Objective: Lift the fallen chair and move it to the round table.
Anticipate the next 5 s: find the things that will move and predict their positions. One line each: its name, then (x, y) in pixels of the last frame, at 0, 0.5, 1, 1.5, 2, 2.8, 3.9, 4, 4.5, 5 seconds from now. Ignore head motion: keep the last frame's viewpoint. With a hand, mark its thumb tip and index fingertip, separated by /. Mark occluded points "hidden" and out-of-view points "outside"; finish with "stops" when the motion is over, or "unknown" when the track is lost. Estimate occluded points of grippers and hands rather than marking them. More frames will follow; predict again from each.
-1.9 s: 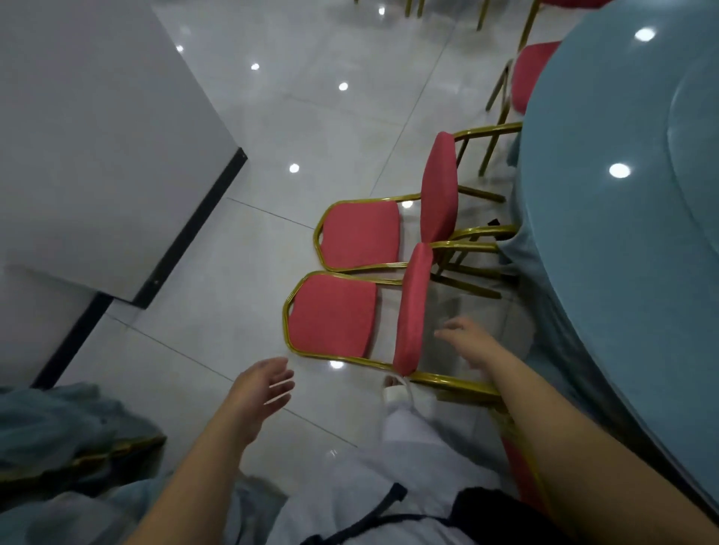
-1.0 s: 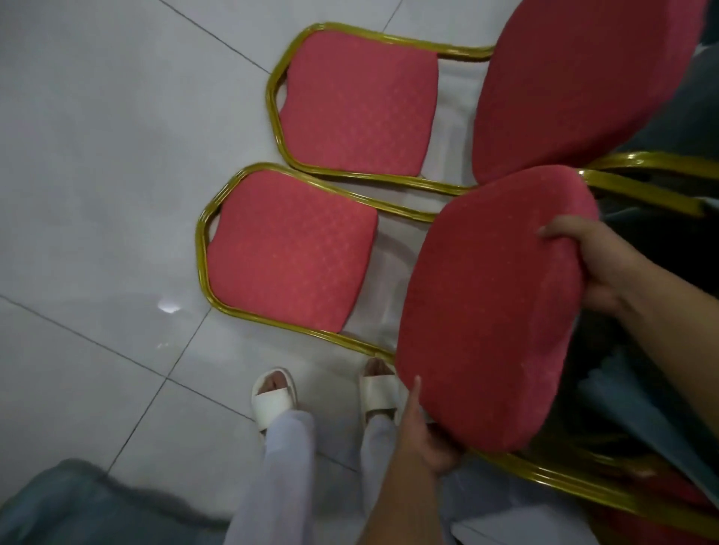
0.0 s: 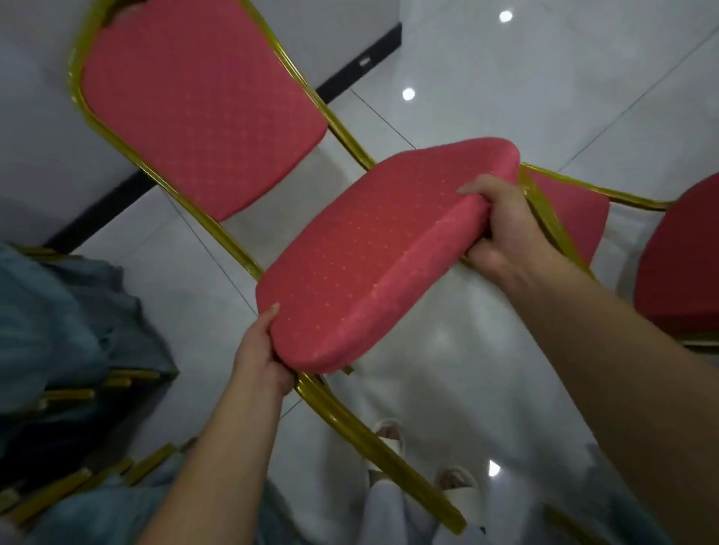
red chair with gold frame: (337, 242) (431, 275) (508, 346) hidden outside (630, 425) stops
left hand: (287, 305)/(295, 307) (384, 368)/(387, 369) (504, 519)/(504, 500) unknown
right hand: (448, 195)/(440, 185) (583, 264)/(563, 238) (712, 393)/outside unknown

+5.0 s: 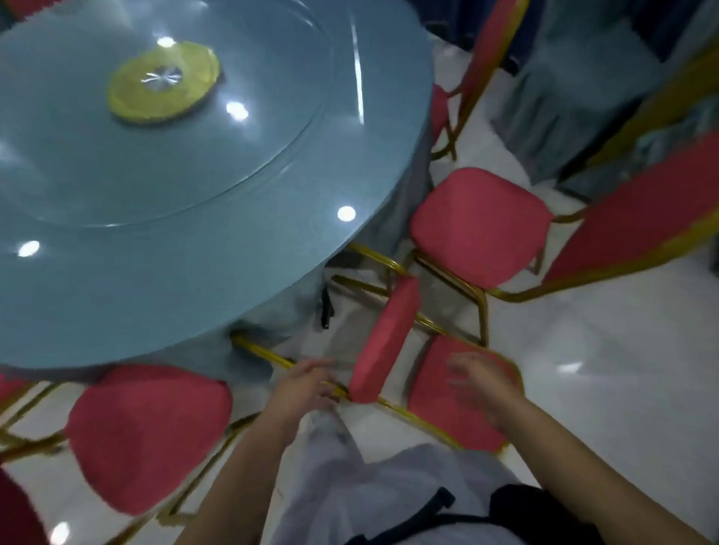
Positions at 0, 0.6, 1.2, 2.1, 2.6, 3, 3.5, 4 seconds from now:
red chair with gold frame: (399, 348) (399, 348) (421, 392) (433, 421) (570, 468) (534, 451) (464, 422) (367, 433)
left hand: (327, 377)/(333, 368) (384, 333)/(371, 307) (416, 404)/(414, 373) (473, 386)/(473, 364) (599, 409)/(611, 386) (536, 371)/(547, 354) (379, 412)/(404, 387) (457, 406)/(473, 390)
right hand: (450, 361)/(446, 359) (389, 400)/(398, 403) (424, 462)/(423, 472) (437, 475)/(425, 479) outside (530, 528)/(524, 544) (427, 482)/(461, 473) (493, 508)/(542, 490)

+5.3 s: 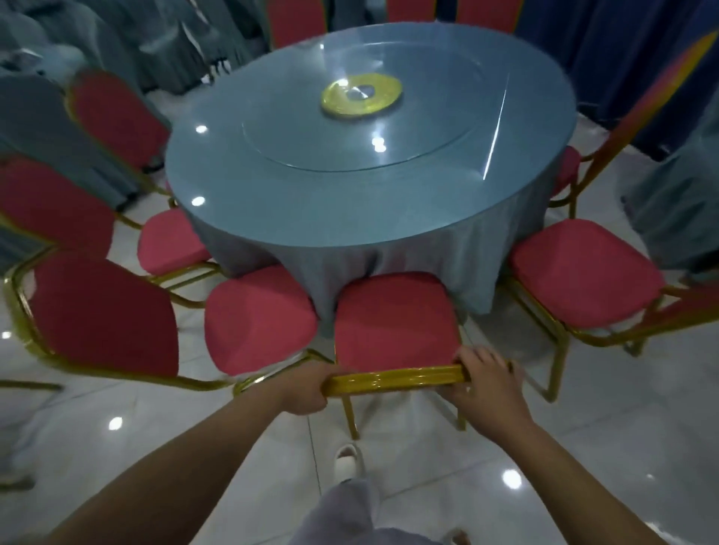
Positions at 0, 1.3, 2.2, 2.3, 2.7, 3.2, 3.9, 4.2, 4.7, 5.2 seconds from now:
red chair with gold frame: (397, 337) (423, 338) (389, 341) stops
red chair with gold frame: (242, 324) (242, 324) (242, 324) (242, 324) (242, 324) (238, 322) (217, 342) (192, 365) (213, 342) (244, 308)
left hand: (318, 399)/(357, 379) (368, 401)/(396, 384) (99, 510)/(96, 465) (50, 511)/(50, 467) outside outside outside/(19, 306) outside outside/(17, 345) (65, 293)/(79, 289)
right hand: (430, 382)/(452, 372) (522, 375)/(521, 384) (156, 473)/(165, 430) (131, 469)/(135, 429) (23, 382)/(76, 345) (17, 314)/(47, 284) outside outside (20, 385)/(34, 381) (98, 322)/(122, 310)

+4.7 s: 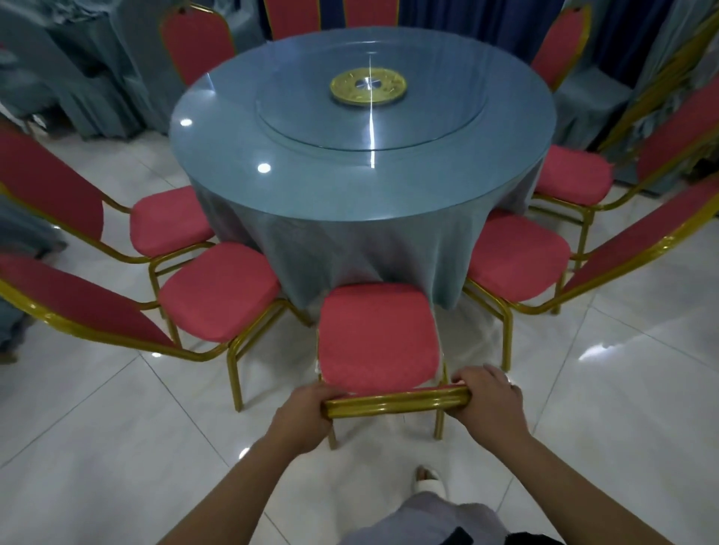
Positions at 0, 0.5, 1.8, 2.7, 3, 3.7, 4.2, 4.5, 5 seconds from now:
red chair with gold frame: (380, 351) (378, 307) (357, 309) stops
red chair with gold frame: (206, 296) (206, 296) (206, 296) (200, 295) (206, 298) (226, 268) (233, 262) (225, 279) (234, 285)
left hand: (327, 416)/(353, 395) (328, 328)/(338, 317) (1, 396)/outside outside/(13, 245) (5, 265)/outside (46, 218)/(46, 221) (58, 212)/(61, 216) (37, 232)/(59, 239) (45, 246)/(72, 232)
right hand: (437, 404)/(449, 390) (423, 318)/(431, 297) (57, 363)/(59, 326) (8, 297)/(16, 281) (22, 301)/(36, 296) (73, 250)/(81, 246) (90, 244)/(95, 244) (74, 272)/(78, 269) (47, 265)/(81, 255)

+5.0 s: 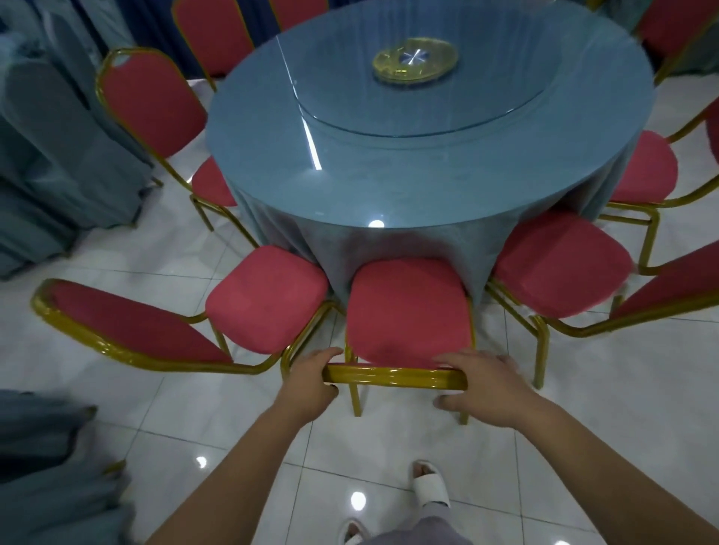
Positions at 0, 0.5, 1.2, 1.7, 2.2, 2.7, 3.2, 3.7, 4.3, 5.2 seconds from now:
red chair with gold frame: (407, 326) (390, 327) stops
red chair with gold frame: (253, 306) (253, 306) (253, 306) (251, 309) (251, 266) (260, 270) (275, 263) stops
red chair with gold frame: (202, 169) (202, 169) (202, 169) (202, 169) (202, 169) (202, 169) (202, 169) (202, 169) (202, 169) (188, 140)
left hand: (330, 387)/(341, 350) (200, 442)/(192, 404) (15, 383)/(9, 340) (52, 302)/(77, 284) (74, 236)/(84, 233) (81, 228)/(84, 236) (115, 208)/(126, 208) (79, 176)/(88, 161) (37, 125)/(40, 113) (66, 85)/(72, 78)
right hand: (432, 397)/(428, 362) (253, 410)/(252, 379) (64, 385)/(96, 337) (69, 336)/(83, 308) (82, 262)/(73, 260) (91, 261)/(102, 260) (118, 235)/(130, 228) (92, 162)/(116, 155) (44, 108)/(66, 100) (110, 78)/(123, 69)

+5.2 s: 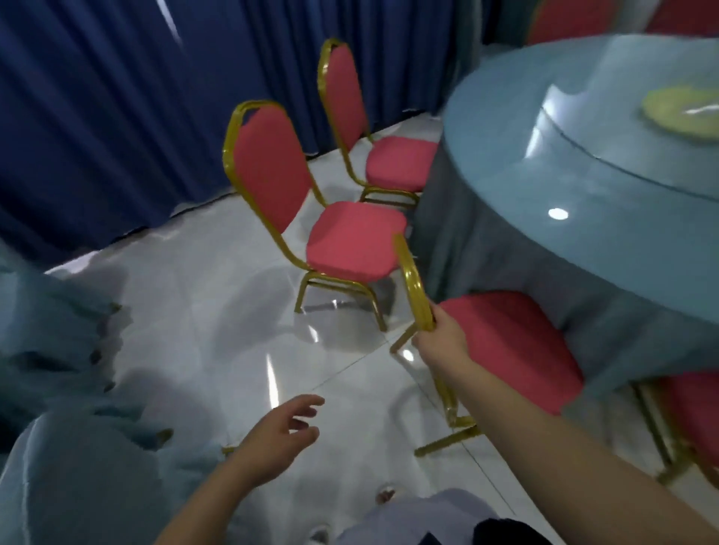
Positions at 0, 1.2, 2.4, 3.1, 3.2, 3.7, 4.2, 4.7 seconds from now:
red chair with gold frame: (494, 351) (484, 408) (523, 357) (525, 358) (524, 357) (539, 359) (539, 359) hidden
left hand: (315, 429)/(324, 403) (421, 434)/(435, 435) (483, 352)/(494, 366) (482, 364)/(504, 323) (468, 364)/(495, 316) (314, 253)/(325, 239) (234, 197)/(238, 185) (217, 119)/(223, 105)
right hand: (417, 338)/(416, 301) (534, 540)/(550, 520) (630, 450)/(623, 434) (587, 427)/(619, 399) (567, 393)/(594, 364) (349, 247)/(356, 230) (273, 191)/(282, 178) (214, 137)/(251, 131)

